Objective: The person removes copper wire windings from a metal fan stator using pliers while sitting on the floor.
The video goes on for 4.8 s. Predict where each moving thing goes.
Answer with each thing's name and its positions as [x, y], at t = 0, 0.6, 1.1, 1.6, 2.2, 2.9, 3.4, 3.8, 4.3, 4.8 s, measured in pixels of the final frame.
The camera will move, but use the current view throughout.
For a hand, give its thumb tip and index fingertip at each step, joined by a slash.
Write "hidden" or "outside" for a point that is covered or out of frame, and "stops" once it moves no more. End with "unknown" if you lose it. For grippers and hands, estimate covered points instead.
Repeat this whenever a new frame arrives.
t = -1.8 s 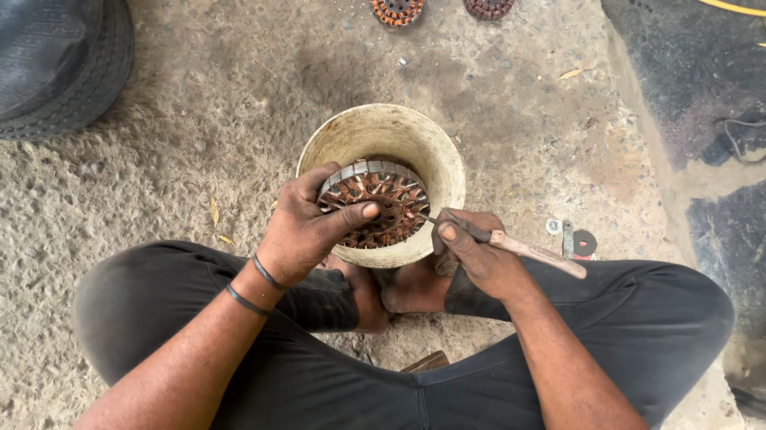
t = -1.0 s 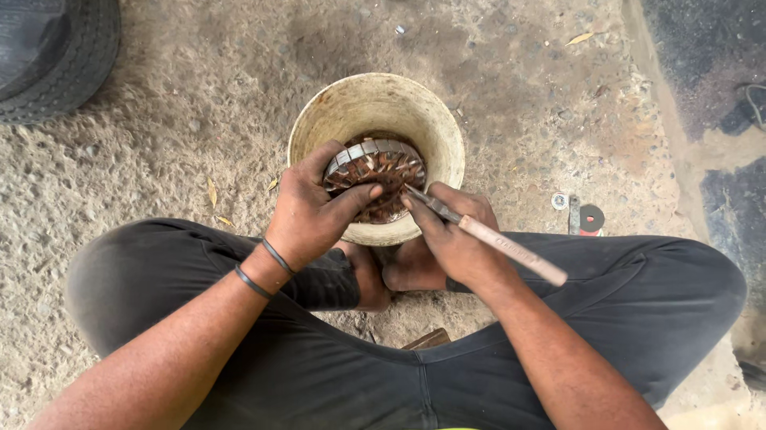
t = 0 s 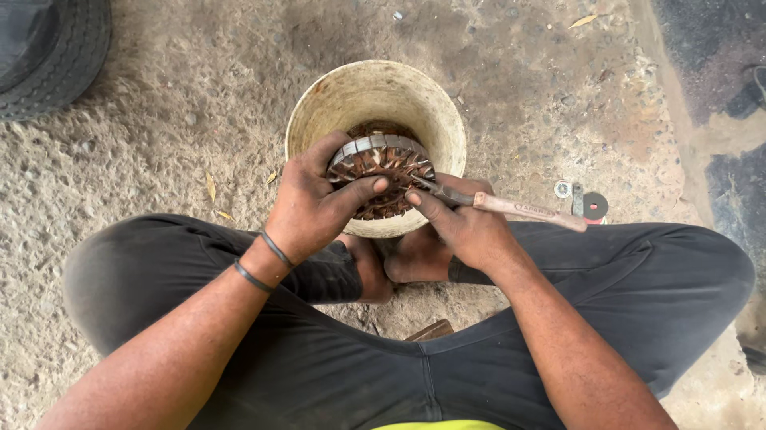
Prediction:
round metal fan stator with copper windings: [379, 176] [377, 173] [310, 144] [331, 150] [349, 150] [330, 129] [337, 142] [333, 125] [317, 122] [328, 147]
pink-handled wire cutters: [481, 201] [461, 227] [545, 179] [539, 173] [546, 172] stops
yellow-handled pliers: hidden hidden [463, 207] [463, 207] [464, 187] [392, 221] [393, 217] [392, 189] [391, 156] [402, 179]
left hand: [384, 183]/[369, 149] [381, 181]/[354, 161] [293, 136]/[283, 123] [315, 141]/[303, 128] [336, 142]/[324, 134] [337, 145]/[310, 142] [341, 161]/[310, 141] [332, 126]/[309, 115] [303, 96]/[292, 100] [315, 116]/[309, 121]
right hand: [409, 200]/[413, 201] [402, 207]/[428, 221] [504, 149]/[517, 156] [490, 166]/[505, 153] [440, 197]/[458, 189] [424, 281]/[382, 247] [409, 268]/[361, 252] [385, 220]/[384, 208] [418, 194]/[423, 153] [428, 190]/[434, 162]

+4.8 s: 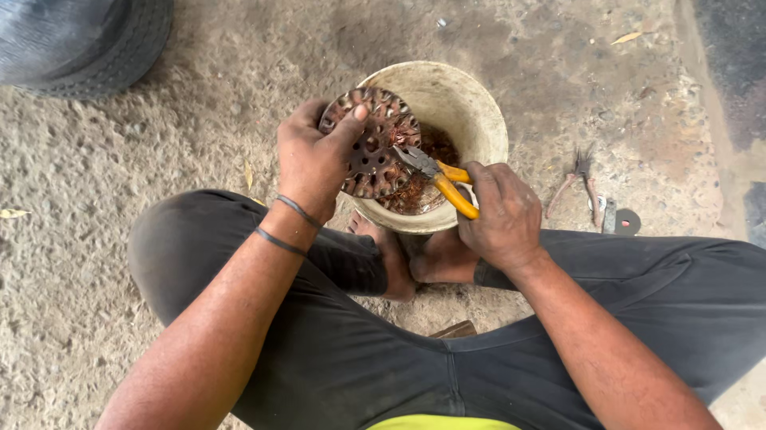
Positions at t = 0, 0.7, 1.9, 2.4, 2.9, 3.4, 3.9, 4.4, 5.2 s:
round metal fan stator with copper windings: [370, 142] [401, 140] [391, 143] [399, 136] [378, 157] [365, 153] [384, 167] [368, 163] [390, 180]
yellow-handled pliers: [440, 178] [440, 215] [453, 208] [436, 208] [434, 208] [446, 213] [443, 212] [448, 217] [440, 238]
left hand: [361, 112]/[354, 117] [402, 155]/[382, 130] [392, 131]/[370, 127] [401, 145]/[380, 129] [373, 127]/[358, 130] [362, 122]/[350, 125] [363, 120]/[376, 134] [368, 100]/[378, 152] [395, 114]/[404, 151]
right hand: [461, 192]/[470, 165] [459, 247]/[424, 256] [459, 238]/[463, 224] [452, 232]/[420, 244] [431, 243]/[435, 235] [442, 244]/[447, 231] [425, 253]/[418, 248] [438, 258]/[429, 236] [433, 272]/[432, 271]

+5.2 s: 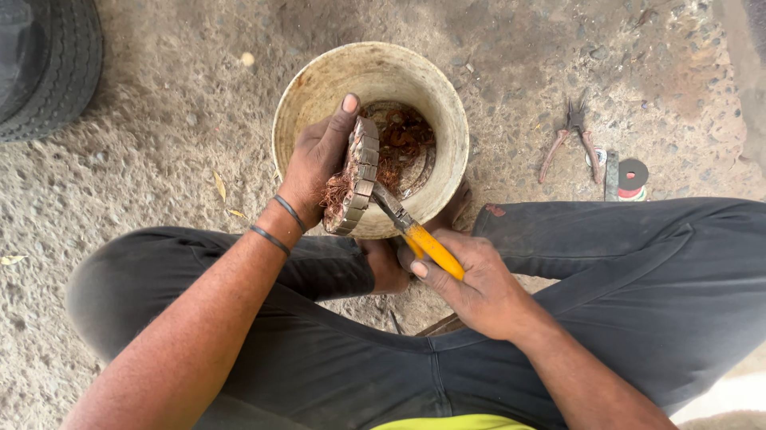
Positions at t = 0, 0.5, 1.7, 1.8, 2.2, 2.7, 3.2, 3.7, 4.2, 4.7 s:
round metal fan stator with copper windings: [356, 177] [324, 153] [298, 151] [309, 158] [322, 157] [338, 181] [352, 173] [348, 165] [333, 160] [326, 163]
yellow-handled pliers: [414, 234] [383, 234] [425, 206] [421, 201] [419, 209] [403, 228] [409, 232] [397, 248] [442, 190] [416, 205]
left hand: [344, 106]/[367, 140] [258, 83]/[322, 114] [242, 75]/[298, 126] [258, 75]/[307, 130] [280, 86]/[319, 116] [342, 103]/[361, 149] [341, 94]/[339, 147] [312, 76]/[336, 111] [282, 77]/[325, 106] [315, 94]/[341, 139]
right hand: [415, 269]/[418, 263] [408, 258]/[402, 300] [422, 237]/[416, 238] [423, 244]/[421, 232] [435, 257]/[431, 235] [415, 270]/[411, 228] [419, 263]/[430, 228] [404, 303]/[387, 282] [435, 233]/[442, 201] [428, 240]/[428, 217]

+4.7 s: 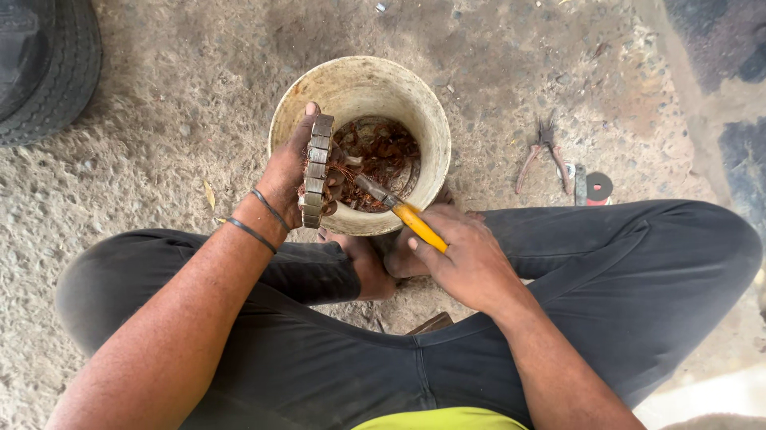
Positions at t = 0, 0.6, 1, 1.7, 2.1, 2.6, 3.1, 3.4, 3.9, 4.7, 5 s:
round metal fan stator with copper windings: [317, 171] [335, 179] [330, 164] [311, 160] [329, 172] [343, 170] [294, 164] [287, 154] [314, 156] [330, 166] [329, 160]
yellow-handled pliers: [402, 210] [407, 193] [405, 204] [396, 206] [393, 215] [388, 245] [364, 266] [387, 233] [387, 221] stops
left hand: [309, 105]/[332, 148] [330, 116]/[354, 158] [306, 103]/[338, 143] [296, 96]/[323, 143] [324, 111]/[329, 147] [327, 98]/[348, 144] [255, 73]/[315, 126] [244, 80]/[297, 123] [298, 92]/[334, 150] [322, 104]/[343, 145] [304, 97]/[336, 129]
right hand: [414, 242]/[414, 222] [419, 229]/[419, 198] [408, 236]/[419, 227] [408, 247]/[405, 210] [402, 253]/[403, 219] [394, 280]/[386, 254] [388, 309]/[355, 312] [385, 275]/[376, 255] [415, 270]/[390, 232] [418, 267]/[391, 225] [411, 273]/[396, 264]

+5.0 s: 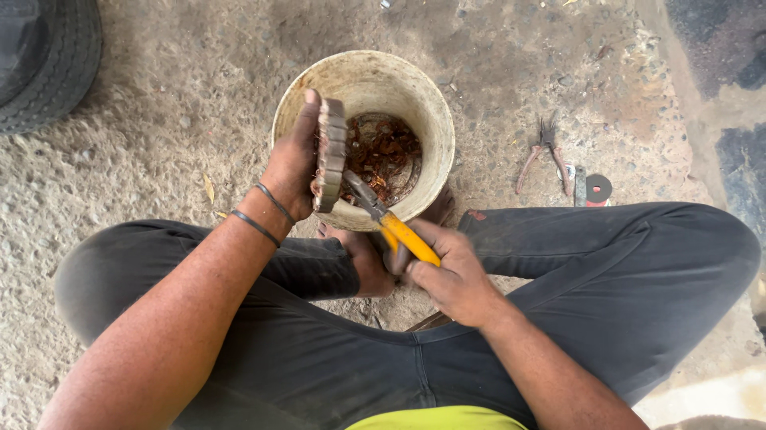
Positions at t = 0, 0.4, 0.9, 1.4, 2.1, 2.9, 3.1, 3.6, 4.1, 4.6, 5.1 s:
round metal fan stator with copper windings: [330, 155] [271, 129] [330, 154] [347, 162] [331, 124] [347, 148] [348, 152] [350, 155] [341, 130] [336, 141] [350, 155]
yellow-handled pliers: [389, 222] [400, 206] [394, 209] [400, 220] [395, 208] [425, 192] [424, 183] [415, 186] [408, 209] [431, 180] [425, 178]
left hand: [307, 92]/[338, 125] [248, 80]/[289, 126] [318, 98]/[342, 142] [336, 107]/[362, 143] [280, 61]/[307, 111] [347, 111]/[328, 114] [347, 114]/[326, 117] [351, 118]/[325, 126] [321, 90]/[311, 117] [323, 92]/[302, 123] [333, 100]/[322, 134]
right hand: [411, 270]/[396, 261] [424, 259]/[417, 250] [414, 252]/[403, 213] [410, 251]/[421, 215] [399, 241]/[402, 212] [423, 220]/[426, 219] [426, 222]/[434, 204] [421, 226]/[431, 199] [423, 232]/[418, 246] [432, 225]/[441, 193] [424, 219]/[434, 187]

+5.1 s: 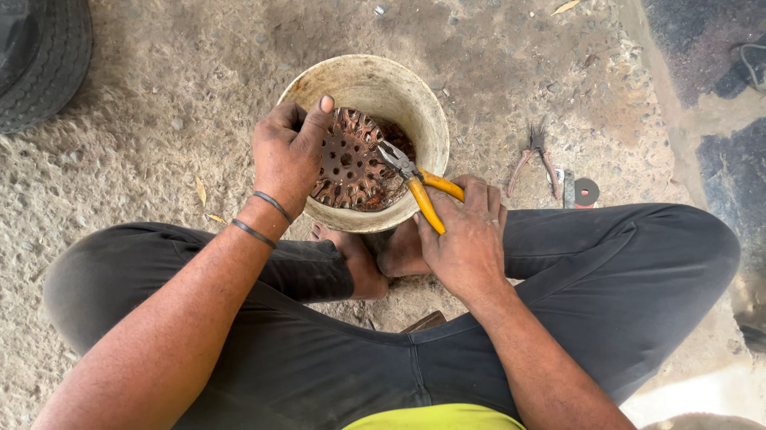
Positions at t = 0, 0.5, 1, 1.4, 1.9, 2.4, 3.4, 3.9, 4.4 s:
round metal fan stator with copper windings: [345, 158] [340, 154] [318, 132] [327, 138] [325, 131] [341, 142] [344, 119] [350, 122] [347, 130]
yellow-handled pliers: [419, 180] [408, 186] [431, 183] [412, 187] [479, 152] [490, 145] [493, 164] [383, 182] [385, 182]
left hand: [328, 103]/[317, 137] [313, 98]/[312, 130] [306, 90]/[281, 118] [314, 96]/[295, 121] [261, 74]/[286, 106] [333, 100]/[315, 118] [352, 116]/[316, 118] [352, 105]/[323, 123] [356, 102]/[326, 122]
right hand: [418, 221]/[428, 190] [410, 214]/[413, 216] [432, 218]/[441, 196] [418, 227]/[425, 199] [463, 184]/[461, 188] [468, 186]/[458, 174] [488, 167]/[476, 175] [403, 204]/[388, 202] [408, 204]/[389, 207]

